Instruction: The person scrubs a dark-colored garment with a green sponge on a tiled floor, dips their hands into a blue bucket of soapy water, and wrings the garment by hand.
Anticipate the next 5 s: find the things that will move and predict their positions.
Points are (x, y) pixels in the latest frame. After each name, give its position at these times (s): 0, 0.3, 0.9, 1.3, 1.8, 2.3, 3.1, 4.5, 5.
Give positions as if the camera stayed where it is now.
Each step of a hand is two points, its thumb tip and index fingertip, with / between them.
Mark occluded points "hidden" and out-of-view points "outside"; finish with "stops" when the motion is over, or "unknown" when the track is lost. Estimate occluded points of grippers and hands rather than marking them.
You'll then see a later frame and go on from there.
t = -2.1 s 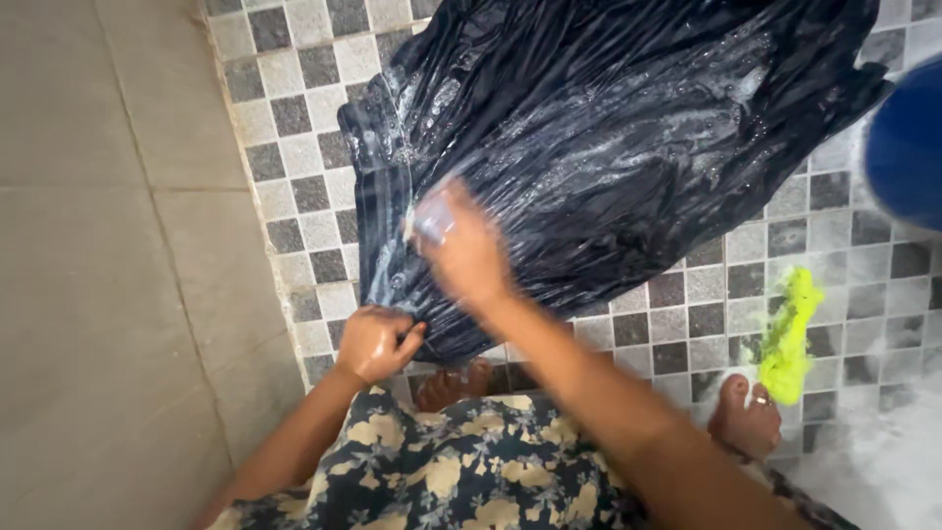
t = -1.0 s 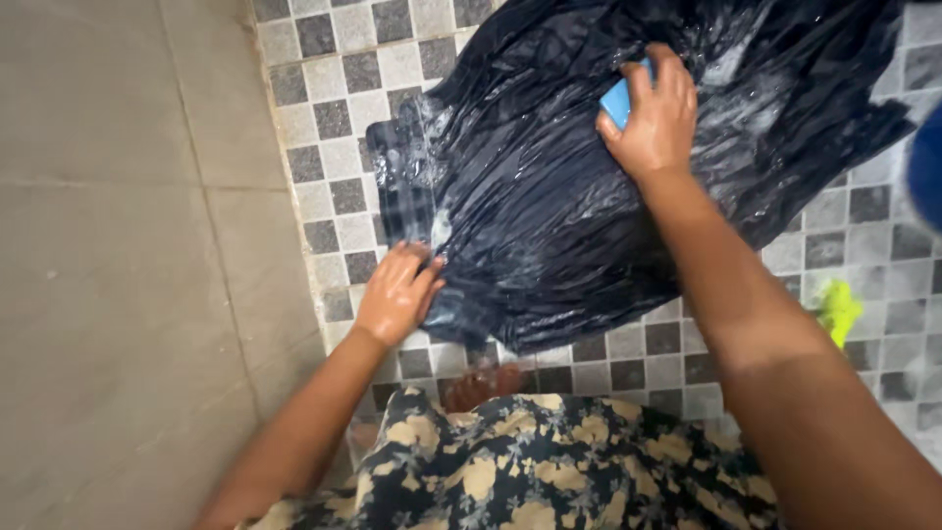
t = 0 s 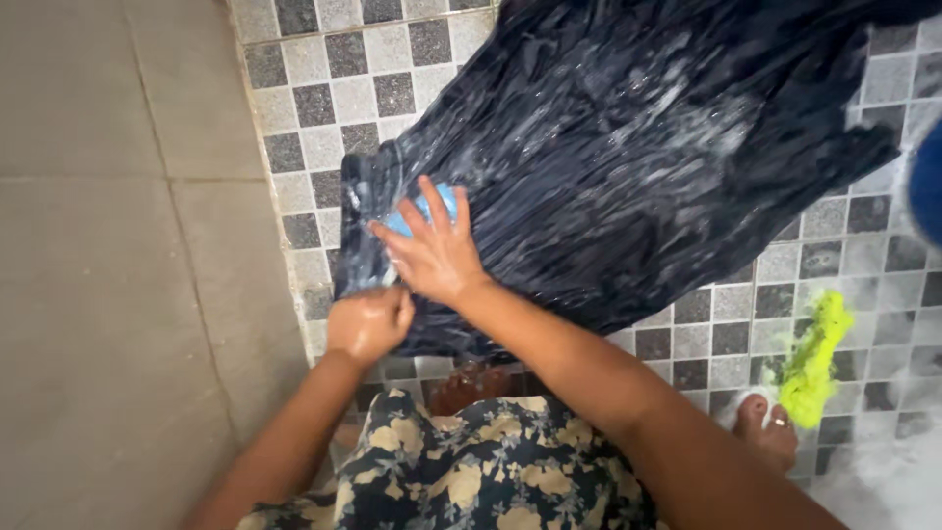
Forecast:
dark navy garment: (618, 169) (609, 191) (588, 186) (584, 186) (577, 194) (584, 199) (578, 185) (550, 185) (558, 163)
blue soap bar: (424, 212) (543, 117) (613, 128) (516, 247) (791, 185) (742, 155) (778, 57) hidden (487, 193)
left hand: (409, 293)/(396, 303) (400, 298)/(385, 312) (462, 346)/(423, 251) (451, 367)/(419, 254) (434, 321)/(445, 271) (436, 323)/(443, 303) (445, 311)/(464, 274) (400, 305)/(374, 261) (453, 315)/(407, 241)
right hand: (403, 244)/(387, 205) (533, 101)/(536, 88) (603, 129)/(647, 99) (516, 267)/(524, 236) (747, 194)/(765, 182) (707, 182)/(724, 156) (740, 95)/(740, 54) (682, 3)/(693, 11) (494, 207)/(501, 178)

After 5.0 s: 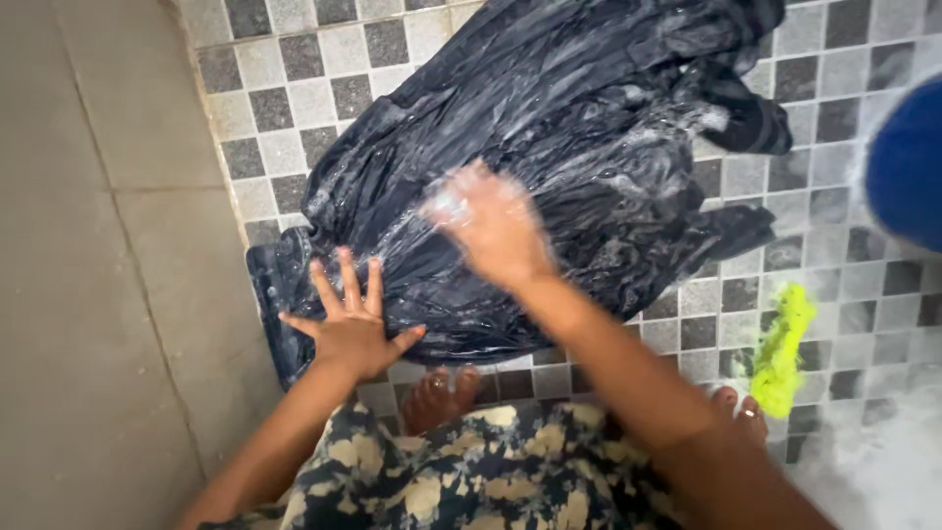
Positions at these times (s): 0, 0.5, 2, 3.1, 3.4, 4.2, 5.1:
dark navy garment: (523, 169) (472, 196) (452, 168) (544, 80) (541, 89) (568, 174) (497, 139)
blue soap bar: (450, 203) (592, 147) (676, 310) stops
neon green scrubber: (782, 350) (782, 350) (782, 350) (782, 350) (782, 350) (781, 347) (624, 114)
left hand: (420, 332)/(369, 257) (416, 354)/(364, 263) (310, 289)/(254, 263) (297, 142)/(274, 87) (436, 325)/(457, 279) (389, 348)/(390, 334) (367, 360)/(376, 336)
right hand: (458, 218)/(464, 187) (575, 186)/(588, 156) (661, 11)/outside outside (554, 206)/(580, 162) (734, 385)/(800, 370) (601, 147)/(590, 157)

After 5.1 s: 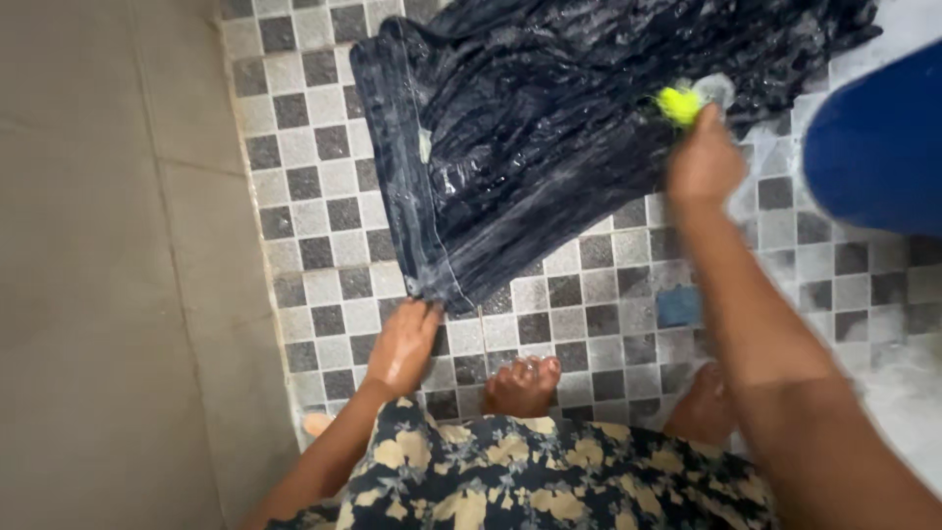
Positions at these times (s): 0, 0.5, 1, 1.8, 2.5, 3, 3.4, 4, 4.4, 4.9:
dark navy garment: (574, 118) (576, 118) (591, 111) (574, 137) (542, 135) (517, 118) (509, 114) (503, 136) (492, 119) (532, 132)
neon green scrubber: (683, 109) (695, 92) (538, 147) (685, 40) (400, 151) (346, 61) (339, 76) (356, 42) (386, 311) (404, 222)
left hand: (425, 336)/(435, 312) (427, 327)/(434, 302) (413, 332)/(421, 309) (391, 358)/(397, 338) (383, 353)/(387, 347) (385, 350)/(379, 348) (384, 359)/(381, 340) (383, 369)/(383, 349) (375, 363)/(376, 348) (377, 360)/(384, 341)
right hand: (672, 130)/(656, 143) (662, 128)/(659, 133) (550, 179)/(556, 175) (677, 69)/(676, 73) (420, 184)/(420, 182) (361, 111)/(363, 109) (384, 110)/(364, 105) (394, 116)/(400, 111) (403, 307)/(402, 306) (425, 260)/(415, 240)

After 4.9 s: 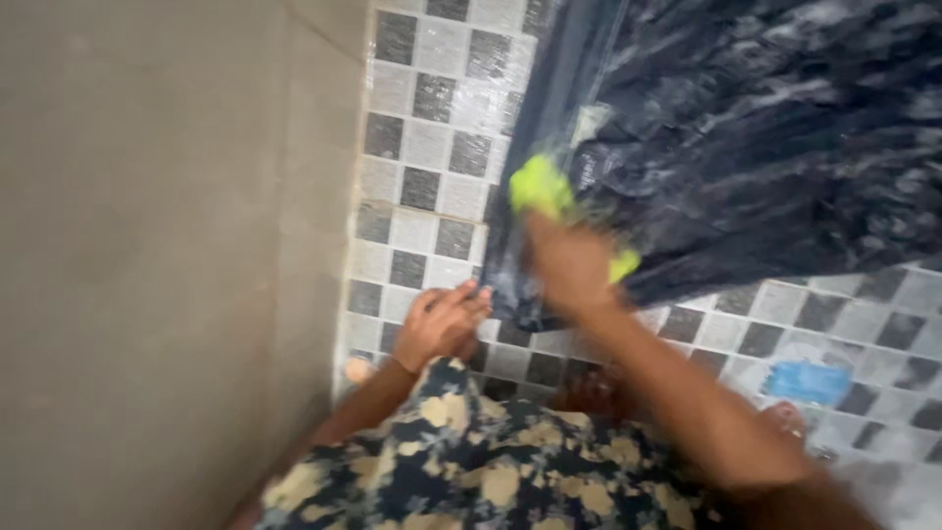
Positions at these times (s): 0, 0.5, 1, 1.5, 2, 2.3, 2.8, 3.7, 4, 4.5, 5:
dark navy garment: (736, 140) (754, 186) (761, 191) (790, 195) (781, 194) (730, 199) (732, 190) (759, 207) (723, 205) (638, 194) (686, 210)
neon green scrubber: (548, 194) outside (911, 143) (622, 257) (556, 277) (940, 114) (493, 232) outside (487, 190) (860, 2) (867, 44)
left hand: (471, 324)/(486, 310) (501, 323)/(506, 309) (523, 321)/(526, 317) (500, 355)/(491, 355) (498, 344)/(483, 341) (473, 365)/(461, 360) (450, 366)/(437, 362) (609, 239)/(588, 176) (478, 222)/(458, 215) (427, 234)/(417, 224) (430, 249)/(414, 248)
right hand: (550, 238)/(547, 215) (875, 149)/(873, 135) (870, 197)/(880, 189) (637, 282)/(642, 277) (564, 287)/(563, 285) (901, 175)/(893, 154) (536, 232)/(531, 224) (920, 165)/(934, 132) (515, 214)/(526, 206) (775, 57)/(802, 45) (875, 34)/(877, 33)

